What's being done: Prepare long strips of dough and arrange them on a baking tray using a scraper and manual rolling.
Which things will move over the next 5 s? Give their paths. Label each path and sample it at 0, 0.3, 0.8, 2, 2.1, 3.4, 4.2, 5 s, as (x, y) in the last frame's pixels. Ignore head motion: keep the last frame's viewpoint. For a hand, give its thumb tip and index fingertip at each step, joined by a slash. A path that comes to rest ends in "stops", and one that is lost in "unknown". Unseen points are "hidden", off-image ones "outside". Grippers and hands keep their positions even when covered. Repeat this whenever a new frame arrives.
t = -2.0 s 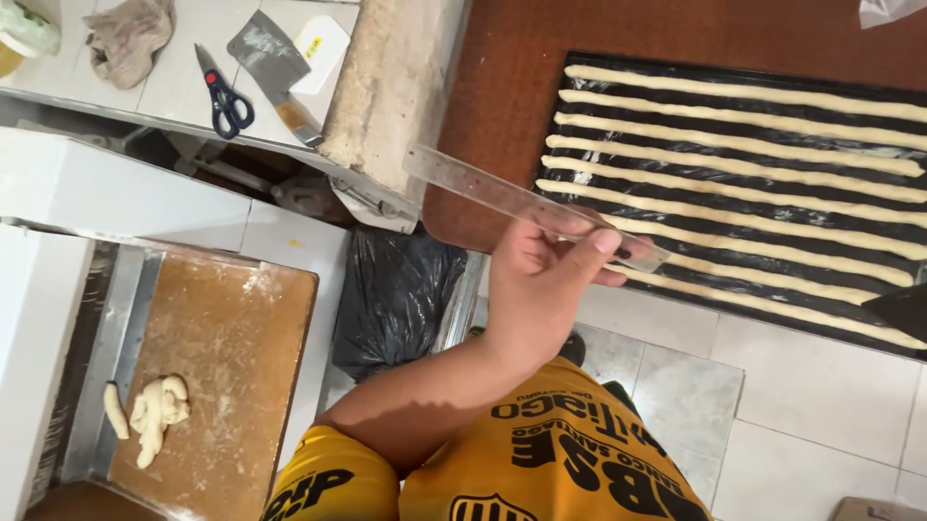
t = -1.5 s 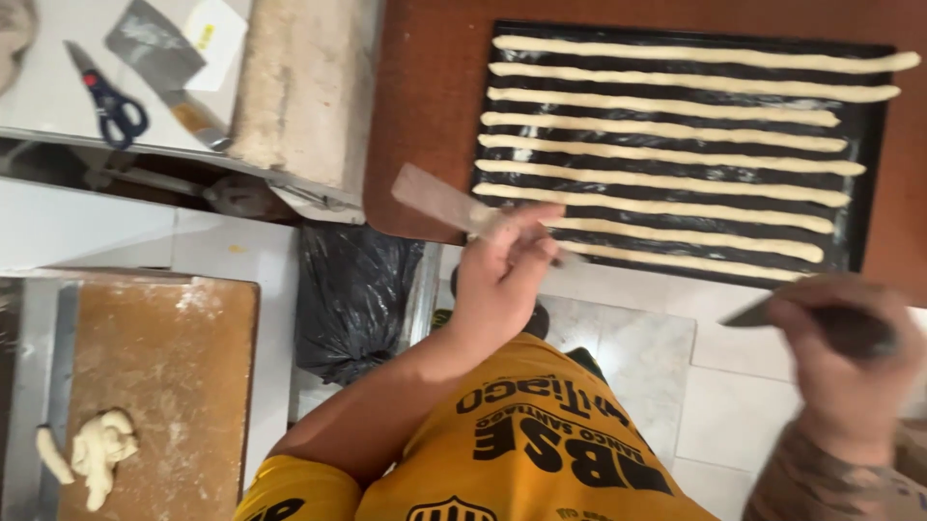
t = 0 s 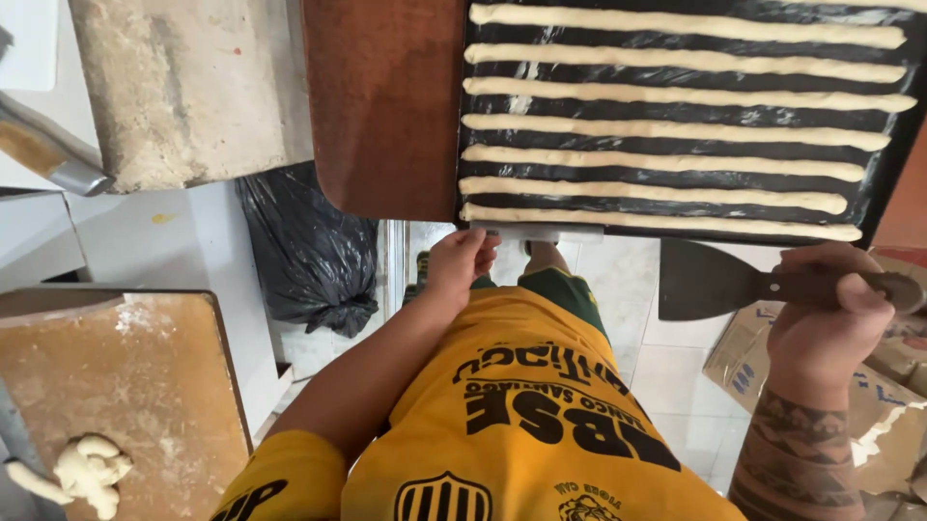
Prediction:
clear plastic ruler: (539, 232) (528, 226) (524, 220) (529, 222) (528, 221) (530, 219) stops
dark scraper with wooden handle: (765, 285) (779, 278) (901, 290) (644, 206) (643, 205) (648, 139) (670, 61) hidden
left hand: (481, 232)/(490, 235) (476, 222)/(488, 230) (470, 216)/(475, 222) stops
right hand: (853, 282)/(805, 255) (869, 272)/(811, 260) (852, 269)/(884, 243) (646, 209)/(649, 202) (644, 210)/(647, 202) (658, 139)/(661, 135) (679, 48)/(683, 49) unknown

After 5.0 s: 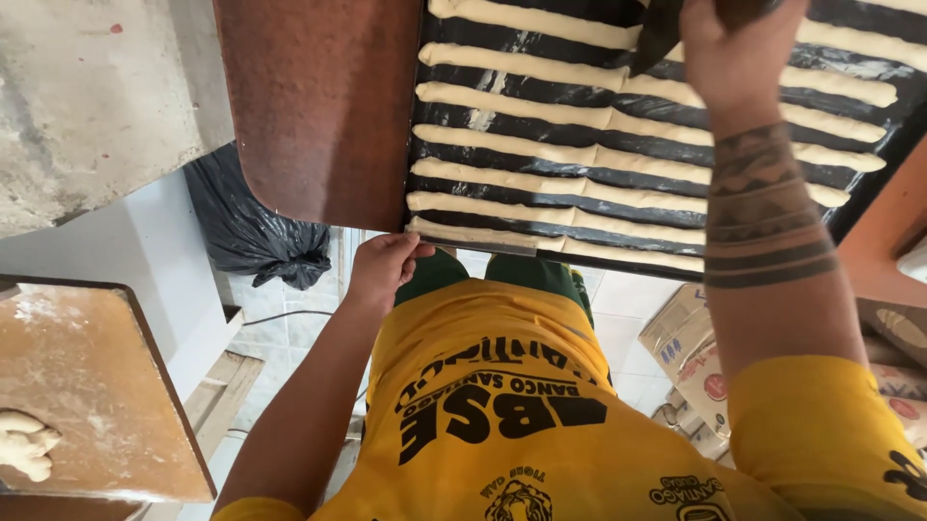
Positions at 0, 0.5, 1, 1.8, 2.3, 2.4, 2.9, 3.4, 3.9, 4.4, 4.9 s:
clear plastic ruler: (475, 243) (475, 241) (478, 247) (642, 277) (642, 273) (641, 272) (640, 272) (641, 275) (640, 274) (620, 273) (607, 280)
dark scraper with wooden handle: hidden hidden (802, 28) (872, 339) (862, 337) (846, 328) (779, 296) (775, 291) (772, 288) (774, 282) (809, 234)
left hand: (417, 234)/(425, 242) (416, 230)/(420, 236) (417, 237)/(423, 241) (588, 267)/(594, 275) (592, 261)/(597, 271) (589, 260)/(595, 269) (587, 261)/(595, 270) (589, 263)/(597, 272) (589, 264)/(594, 271) (571, 275)/(574, 278) (552, 292)/(560, 294)

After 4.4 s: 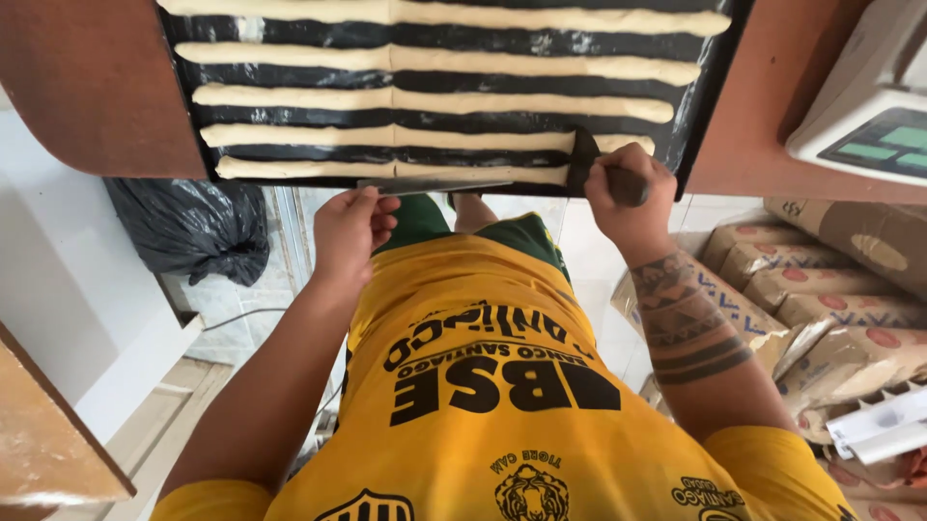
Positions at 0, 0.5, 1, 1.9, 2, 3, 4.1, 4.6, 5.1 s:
clear plastic ruler: (435, 184) (419, 194) (418, 164) (398, 124) (400, 125) (381, 111) (472, 196) (436, 241) (403, 270)
dark scraper with wooden handle: (594, 166) (618, 101) (636, 78) outside outside outside outside (793, 48) (790, 41)
bunch of dough offcuts: hidden hidden hidden hidden hidden hidden (636, 103) (636, 103) (620, 144)
left hand: (372, 190)/(382, 196) (352, 212)/(366, 214) (351, 183)/(363, 186) (328, 144)/(343, 146) (330, 143)/(347, 148) (313, 133)/(330, 135) (385, 195)/(396, 197) (385, 197)/(387, 202) (370, 203)/(375, 200)
right hand: (604, 167)/(608, 164) (629, 100)/(636, 93) (645, 63)/(653, 68) outside outside outside outside (756, 133)/(769, 130) (617, 181)/(630, 146)

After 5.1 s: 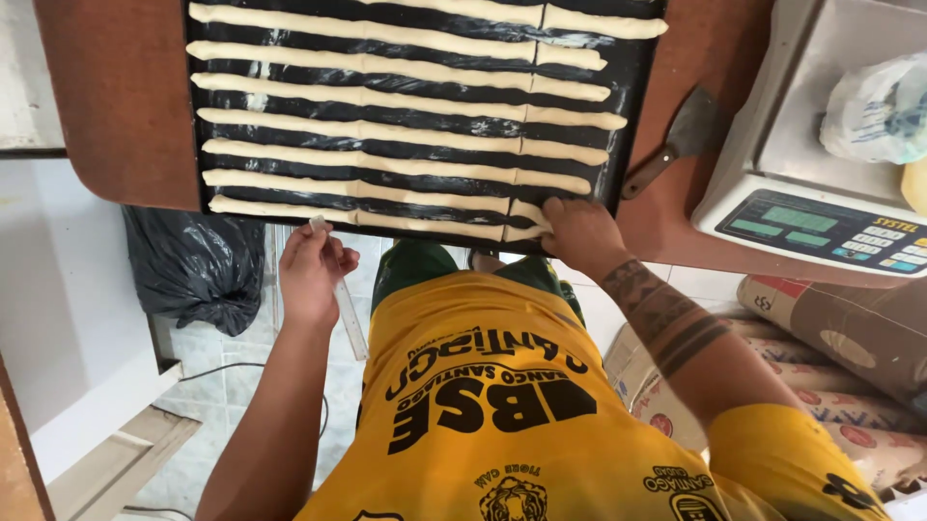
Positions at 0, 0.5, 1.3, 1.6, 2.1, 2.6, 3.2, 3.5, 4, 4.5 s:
clear plastic ruler: (342, 292) (352, 268) (367, 234) (380, 222) (401, 182) (408, 177) (411, 173) (419, 154) (431, 123) (438, 106)
bunch of dough offcuts: (545, 210) (554, 162) (588, 164) (594, 167) (602, 163) (597, 141) stops
left hand: (320, 232)/(325, 230) (327, 232)/(339, 241) (380, 233)/(383, 256) (471, 188)/(465, 192) (482, 172)/(484, 159) (489, 168)/(486, 164) (499, 166)/(505, 150) (502, 132)/(519, 102) (503, 118)/(525, 83) (507, 88)/(530, 57)
right hand: (544, 240)/(553, 212) (541, 197)/(569, 158) (590, 193)/(613, 169) (598, 199)/(624, 174) (596, 197)/(637, 144) (515, 184)/(520, 166) (545, 133)/(550, 112) (550, 116)/(551, 99) (568, 95)/(574, 74) (575, 67)/(585, 36)

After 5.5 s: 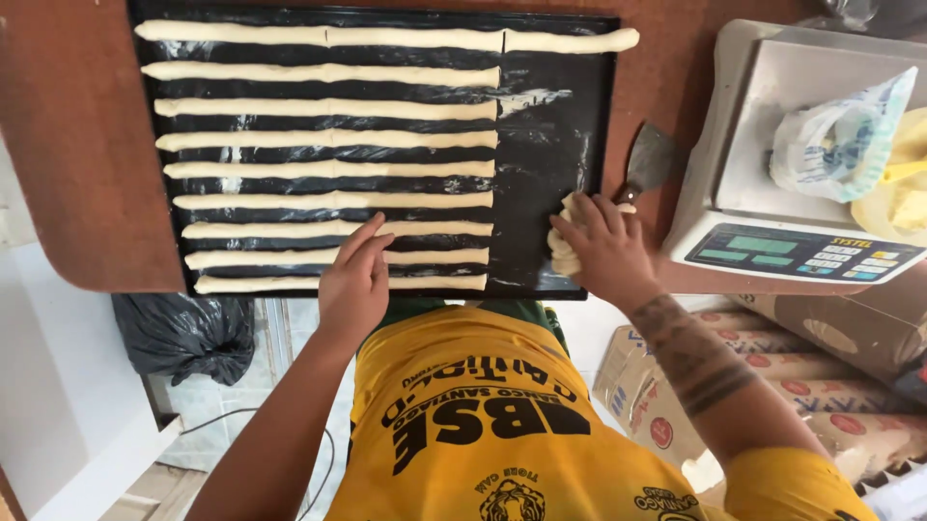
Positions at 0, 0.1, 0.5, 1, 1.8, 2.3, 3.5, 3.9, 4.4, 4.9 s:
bunch of dough offcuts: (577, 236) (570, 241) (593, 229) (225, 378) outside stops
short dough strip: (571, 42) (571, 42) (571, 42) (571, 42) (571, 42) (571, 42) (564, 34) (574, 11) (524, 192) (403, 285)
left hand: (382, 254)/(394, 238) (383, 271)/(393, 253) (315, 334)/(324, 319) (197, 394)/(206, 380) (17, 405)/(23, 395) (89, 77)/(89, 41) (492, 46)/(505, 35) (528, 28)/(525, 20) (455, 183)/(458, 163) (339, 293)/(341, 283)
right hand: (567, 253)/(556, 221) (567, 243)/(550, 214) (582, 218)/(586, 186) (298, 305)/(278, 286) (95, 384)/(107, 358) (403, 403)/(415, 388) (585, 36)/(589, 23) outside (549, 192)/(569, 176) (444, 300)/(450, 283)

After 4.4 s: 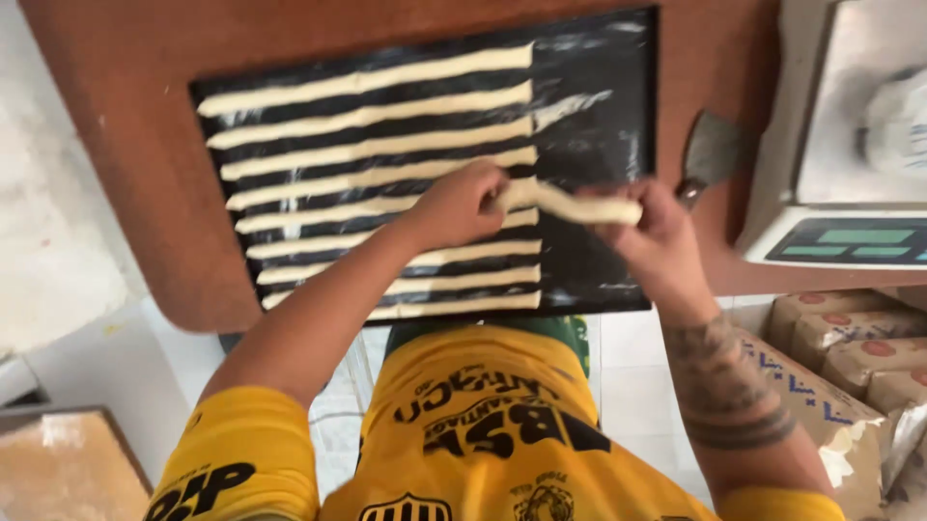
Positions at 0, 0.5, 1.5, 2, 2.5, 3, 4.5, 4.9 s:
short dough strip: (571, 207) (458, 305) (469, 303) (472, 308) (543, 268) (558, 223) (560, 223) (558, 211)
left hand: (496, 208)/(497, 186) (396, 320)/(398, 310) (393, 320)/(399, 311) (403, 322)/(408, 313) (501, 222)/(518, 218) (552, 153)/(565, 157) (554, 237)/(590, 199) (543, 322)/(580, 301)
right hand: (596, 216)/(618, 196) (498, 321)/(502, 304) (530, 309)/(527, 300) (525, 323)/(524, 315) (570, 334)/(583, 330) (559, 304)/(570, 305) (567, 305)/(574, 308) (566, 315)/(582, 310)

